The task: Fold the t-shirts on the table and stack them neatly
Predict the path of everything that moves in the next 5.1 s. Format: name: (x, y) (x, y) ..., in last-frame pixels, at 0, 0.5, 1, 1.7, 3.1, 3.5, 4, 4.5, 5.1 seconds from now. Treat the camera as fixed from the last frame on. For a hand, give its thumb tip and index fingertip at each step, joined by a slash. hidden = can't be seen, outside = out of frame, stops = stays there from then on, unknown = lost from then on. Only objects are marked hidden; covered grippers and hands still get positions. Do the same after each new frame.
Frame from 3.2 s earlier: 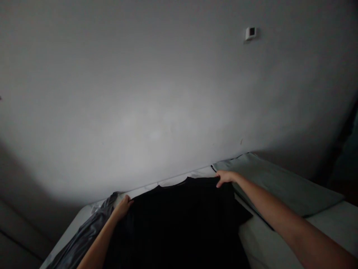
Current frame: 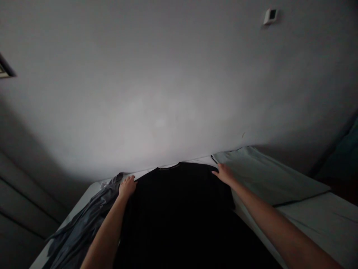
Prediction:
black t-shirt: (180, 223) (178, 207) (175, 202) (184, 235) outside (194, 264) (179, 220) (175, 202) (176, 197)
left hand: (136, 182)/(136, 179) (140, 175)/(141, 175) (147, 167)/(148, 167) (164, 209)/(162, 196) outside (180, 245)/(181, 223) (150, 207)/(151, 196) (156, 181)/(157, 173) (151, 171)/(151, 172)
right hand: (214, 171)/(215, 168) (206, 163)/(204, 161) (194, 159)/(193, 159) (172, 203)/(176, 189) (286, 260)/(284, 257) (196, 240)/(187, 222) (198, 195)/(203, 184) (180, 176)/(177, 170) (197, 162)/(199, 163)

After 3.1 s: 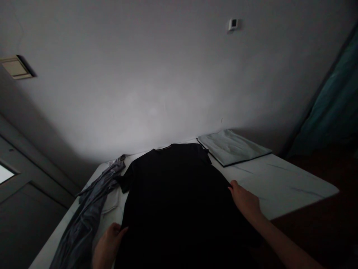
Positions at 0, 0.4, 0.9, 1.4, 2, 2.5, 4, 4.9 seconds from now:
black t-shirt: (177, 205) (177, 198) (170, 181) (168, 172) (169, 170) (169, 170) (176, 199) (177, 211)
left hand: (123, 228)/(120, 233) (168, 190)/(170, 180) (149, 175)/(149, 169) (152, 159)/(153, 154) (148, 153)/(148, 153) (154, 154)/(153, 151) (147, 192)/(146, 184) (153, 226)/(152, 210)
right hand: (231, 188)/(231, 189) (179, 185)/(174, 178) (183, 164)/(188, 158) (171, 154)/(169, 150) (185, 144)/(187, 145) (175, 150)/(175, 146) (195, 171)/(198, 164) (198, 199)/(199, 187)

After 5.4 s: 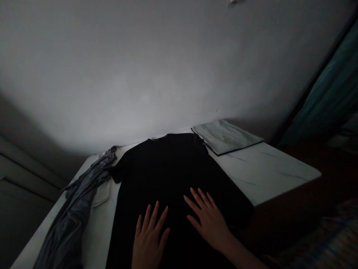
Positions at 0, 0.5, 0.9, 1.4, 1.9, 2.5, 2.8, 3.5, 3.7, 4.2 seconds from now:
black t-shirt: (171, 196) (169, 195) (168, 192) (167, 185) (166, 178) (164, 166) (164, 165) (164, 168) (166, 169) (165, 171)
left hand: (165, 229)/(166, 208) (143, 222)/(139, 204) (144, 202)/(143, 188) (159, 169)/(158, 161) (139, 168)/(134, 162) (152, 150)/(152, 144) (147, 148)/(147, 143) (143, 148)/(141, 144) (145, 150)/(142, 146) (137, 174)/(140, 168)
right hand: (188, 216)/(184, 196) (195, 194)/(196, 181) (181, 184)/(180, 171) (167, 167)/(165, 160) (184, 155)/(185, 148) (165, 146)/(163, 141) (170, 141)/(168, 137) (169, 141)/(170, 137) (163, 145)/(165, 141) (146, 166)/(145, 160)

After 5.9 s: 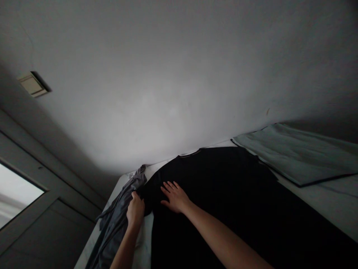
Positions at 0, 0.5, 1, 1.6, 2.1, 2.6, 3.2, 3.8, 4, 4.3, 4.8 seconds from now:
black t-shirt: (214, 211) (211, 208) (216, 199) (222, 194) (211, 179) (207, 180) (208, 182) (208, 181) (207, 182) (206, 183) (209, 189)
left hand: (141, 199)/(138, 195) (157, 186)/(159, 179) (156, 185)/(160, 179) (193, 178)/(188, 171) (241, 154)/(232, 148) (242, 155)/(236, 149) (248, 156)/(243, 150) (243, 157)/(239, 149) (235, 156)/(232, 148) stops
right hand: (160, 202)/(161, 188) (160, 205)/(157, 195) (165, 197)/(161, 193) (247, 155)/(241, 155) (260, 156)/(252, 155) (271, 142)/(263, 141) (270, 157)/(272, 147) (243, 151)/(239, 149) (230, 152)/(226, 147) (239, 157)/(237, 151) (241, 158)/(240, 151)

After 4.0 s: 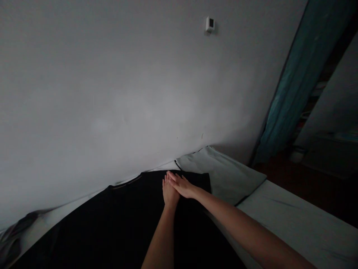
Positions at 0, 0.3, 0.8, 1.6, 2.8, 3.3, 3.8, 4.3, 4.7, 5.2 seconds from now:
black t-shirt: (139, 230) (139, 230) (139, 243) outside outside outside outside outside outside outside
left hand: (176, 184)/(174, 174) (175, 183)/(173, 175) (175, 182)/(174, 175) outside unknown
right hand: (169, 181)/(168, 173) (178, 186)/(178, 177) (179, 188)/(179, 178) outside/(197, 248) outside outside outside outside (20, 262)/outside (112, 219)/(99, 226)

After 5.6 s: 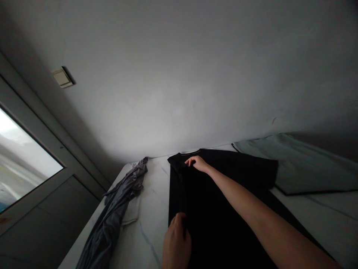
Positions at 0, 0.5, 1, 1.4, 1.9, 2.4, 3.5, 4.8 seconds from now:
black t-shirt: (215, 211) (211, 199) (207, 190) (205, 190) (206, 193) (207, 193) (208, 193) (207, 189)
left hand: (183, 233)/(187, 218) (171, 165)/(173, 161) (171, 159)/(173, 158) (172, 159)/(172, 159) (172, 160)/(172, 158) (173, 158)/(174, 158) (171, 169)/(171, 164) (174, 171)/(172, 164)
right hand: (194, 166)/(190, 166) (189, 165)/(192, 162) (192, 167)/(190, 162) (191, 167)/(187, 163) (197, 169)/(190, 166) (198, 169)/(192, 166) (176, 162)/(176, 161) (167, 160)/(169, 158)

